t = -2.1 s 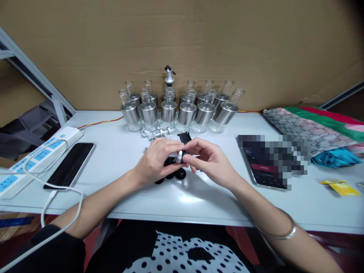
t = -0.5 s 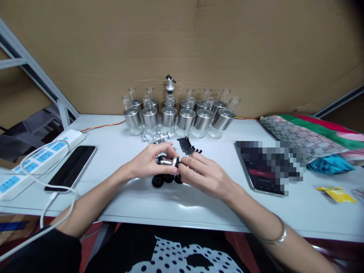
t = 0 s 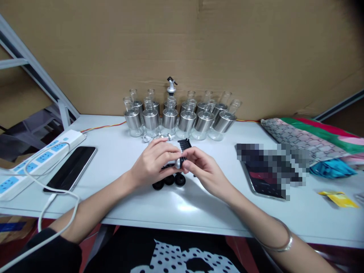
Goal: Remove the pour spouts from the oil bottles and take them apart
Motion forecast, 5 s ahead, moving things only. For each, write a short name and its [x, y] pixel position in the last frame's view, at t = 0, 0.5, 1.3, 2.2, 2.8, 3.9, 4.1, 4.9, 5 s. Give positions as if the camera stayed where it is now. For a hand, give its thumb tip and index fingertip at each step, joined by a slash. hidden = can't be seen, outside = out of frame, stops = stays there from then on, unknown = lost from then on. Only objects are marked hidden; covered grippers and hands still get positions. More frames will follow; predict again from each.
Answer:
silver pour spout body: [176, 163] [170, 163] [182, 154] [172, 159] [169, 159] [169, 160] [169, 160] [151, 138] [152, 140]
black rubber stopper: [182, 162] [182, 163] [194, 156] [180, 161] [178, 159] [180, 160] [181, 161] [185, 154] [185, 154]
left hand: [183, 167]/[182, 159] [182, 173]/[177, 158] [169, 150]/[169, 152] [179, 168]/[180, 157] [178, 165]/[177, 158] [179, 169]/[177, 156] [180, 170]/[177, 156] [155, 140]/[159, 133] [150, 143]/[160, 138]
right hand: [182, 161]/[182, 159] [180, 169]/[180, 165] [192, 163]/[189, 164] [182, 167]/[184, 166] [185, 166]/[181, 171] [182, 165]/[182, 160] [183, 166]/[183, 164] [187, 159]/[187, 152] [186, 159]/[186, 153]

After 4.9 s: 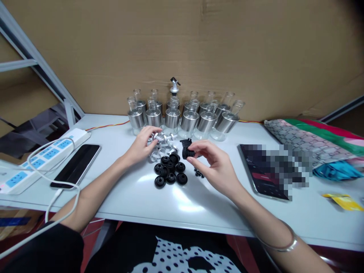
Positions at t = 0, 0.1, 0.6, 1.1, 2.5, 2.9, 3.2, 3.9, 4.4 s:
black rubber stopper: [188, 152] [188, 153] [185, 156] [182, 158] [175, 158] [175, 158] [175, 158] hidden hidden
left hand: [157, 139]/[162, 133] [153, 142]/[162, 137] [154, 143]/[160, 136] [163, 142]/[164, 136] [159, 138]/[159, 135] [148, 129]/[147, 121] [145, 127]/[124, 109] [158, 136]/[156, 117] [158, 138]/[159, 125]
right hand: [190, 158]/[190, 151] [188, 158]/[188, 152] [187, 159]/[186, 155] [185, 162]/[182, 158] [184, 170]/[176, 170] [184, 167]/[177, 169] [197, 149]/[193, 139] [185, 89]/[178, 79] [172, 83]/[171, 82]

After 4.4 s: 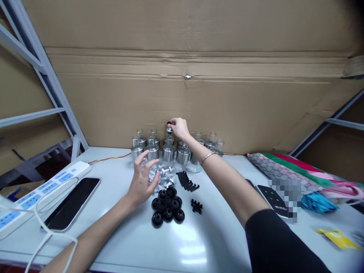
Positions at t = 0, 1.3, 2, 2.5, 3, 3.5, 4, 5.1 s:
glass oil bottle with steel sleeve: [168, 152] [165, 175] [165, 189] [166, 191] [164, 187] [168, 151] [178, 146] [171, 150]
silver pour spout body: [169, 128] hidden [184, 151] [184, 150] [189, 147] [194, 144] hidden hidden
left hand: [157, 172]/[159, 161] [164, 188]/[163, 171] [150, 212]/[177, 203] [147, 209]/[177, 203] [152, 206]/[176, 194] [144, 158]/[157, 157] [138, 160]/[140, 158] [137, 157]/[135, 149]
right hand: [168, 126]/[167, 124] [176, 128]/[183, 147] [173, 125]/[182, 143] [181, 124]/[188, 145] [169, 149]/[174, 155] [180, 130]/[188, 142] [188, 129]/[193, 138] [172, 141]/[178, 146]

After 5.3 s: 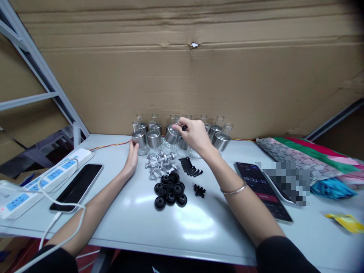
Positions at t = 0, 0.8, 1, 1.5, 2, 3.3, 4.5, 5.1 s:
silver pour spout body: hidden hidden hidden hidden hidden hidden [176, 174] [174, 187]
left hand: [137, 143]/[136, 136] [138, 143]/[137, 136] [139, 144]/[136, 135] [140, 143]/[137, 135] [140, 144]/[134, 135] [158, 158]/[157, 150] [176, 177]/[176, 176] [177, 186]/[172, 191]
right hand: [173, 127]/[178, 132] [168, 132]/[171, 134] [169, 132]/[171, 133] [171, 131]/[173, 131] [172, 134]/[170, 126] [192, 111]/[191, 122] [175, 177]/[183, 183] [173, 185]/[184, 184]

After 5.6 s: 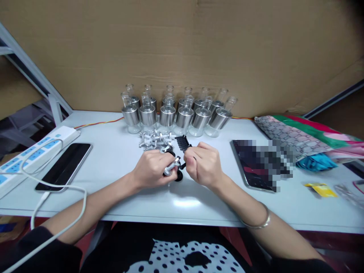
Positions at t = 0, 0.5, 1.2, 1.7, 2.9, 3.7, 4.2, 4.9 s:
silver pour spout body: [172, 166] [165, 165] [165, 167] [166, 167] [166, 167] [166, 169] stops
black spout lever: [183, 166] [204, 132] [199, 154] [200, 154] [199, 155] [196, 149] stops
right hand: [188, 156]/[185, 168] [203, 131]/[205, 133] [205, 152]/[199, 153] [208, 153]/[202, 150] [206, 152]/[202, 152] [199, 152]/[195, 143] [178, 161]/[173, 157] [178, 160]/[182, 170]

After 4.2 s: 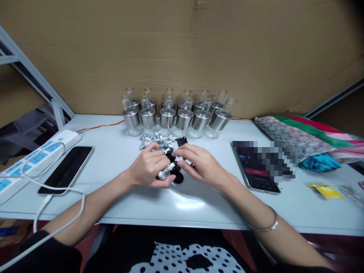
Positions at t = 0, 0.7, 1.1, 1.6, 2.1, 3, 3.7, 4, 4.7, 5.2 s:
silver pour spout body: [166, 172] [168, 171] [174, 165] stops
small black spout cap: [175, 162] [176, 162] [178, 159] [187, 152] [195, 157] [191, 162] [192, 165] [192, 165] hidden hidden
left hand: [174, 173]/[165, 173] [176, 171]/[166, 171] [170, 161]/[173, 161] stops
right hand: [178, 163]/[172, 159] [177, 162]/[182, 172] [177, 157]/[190, 172] [188, 151]/[189, 157] [199, 157]/[198, 163] [189, 163]/[194, 168] [191, 163]/[196, 168] [191, 163]/[194, 168] [189, 173]/[193, 171] [196, 181]/[194, 168]

